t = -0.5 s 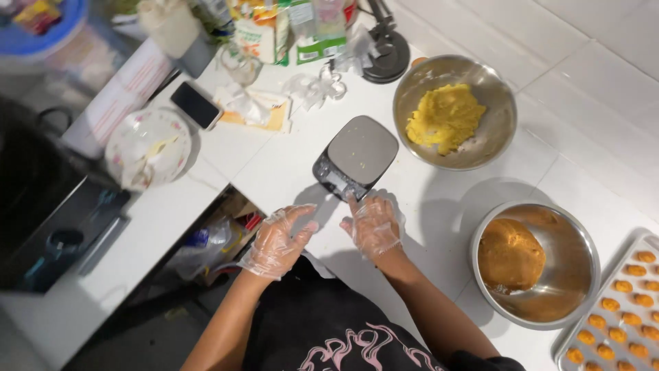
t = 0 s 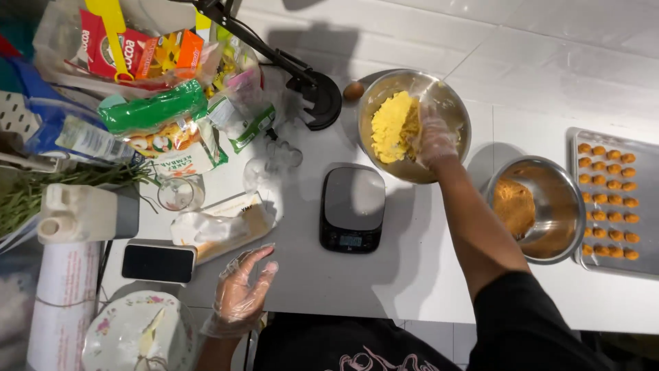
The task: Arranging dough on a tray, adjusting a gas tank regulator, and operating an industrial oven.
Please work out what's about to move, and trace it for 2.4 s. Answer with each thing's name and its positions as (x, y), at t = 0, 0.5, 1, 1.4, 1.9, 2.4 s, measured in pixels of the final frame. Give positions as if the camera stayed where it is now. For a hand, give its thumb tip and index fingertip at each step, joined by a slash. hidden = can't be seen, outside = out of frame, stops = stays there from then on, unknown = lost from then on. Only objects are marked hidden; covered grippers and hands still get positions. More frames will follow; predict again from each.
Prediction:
small piece of yellow dough: hidden hidden (435, 109) (459, 154) hidden hidden
left hand: (271, 267)/(272, 251) (245, 277)/(246, 263) (283, 285)/(282, 269) (345, 280)/(344, 263) (392, 229)/(431, 219) (411, 304)/(442, 289)
right hand: (421, 149)/(423, 102) (411, 138)/(426, 118) (428, 114)/(427, 104) (478, 122)/(465, 142) (414, 265)/(411, 233) (447, 340)/(440, 261)

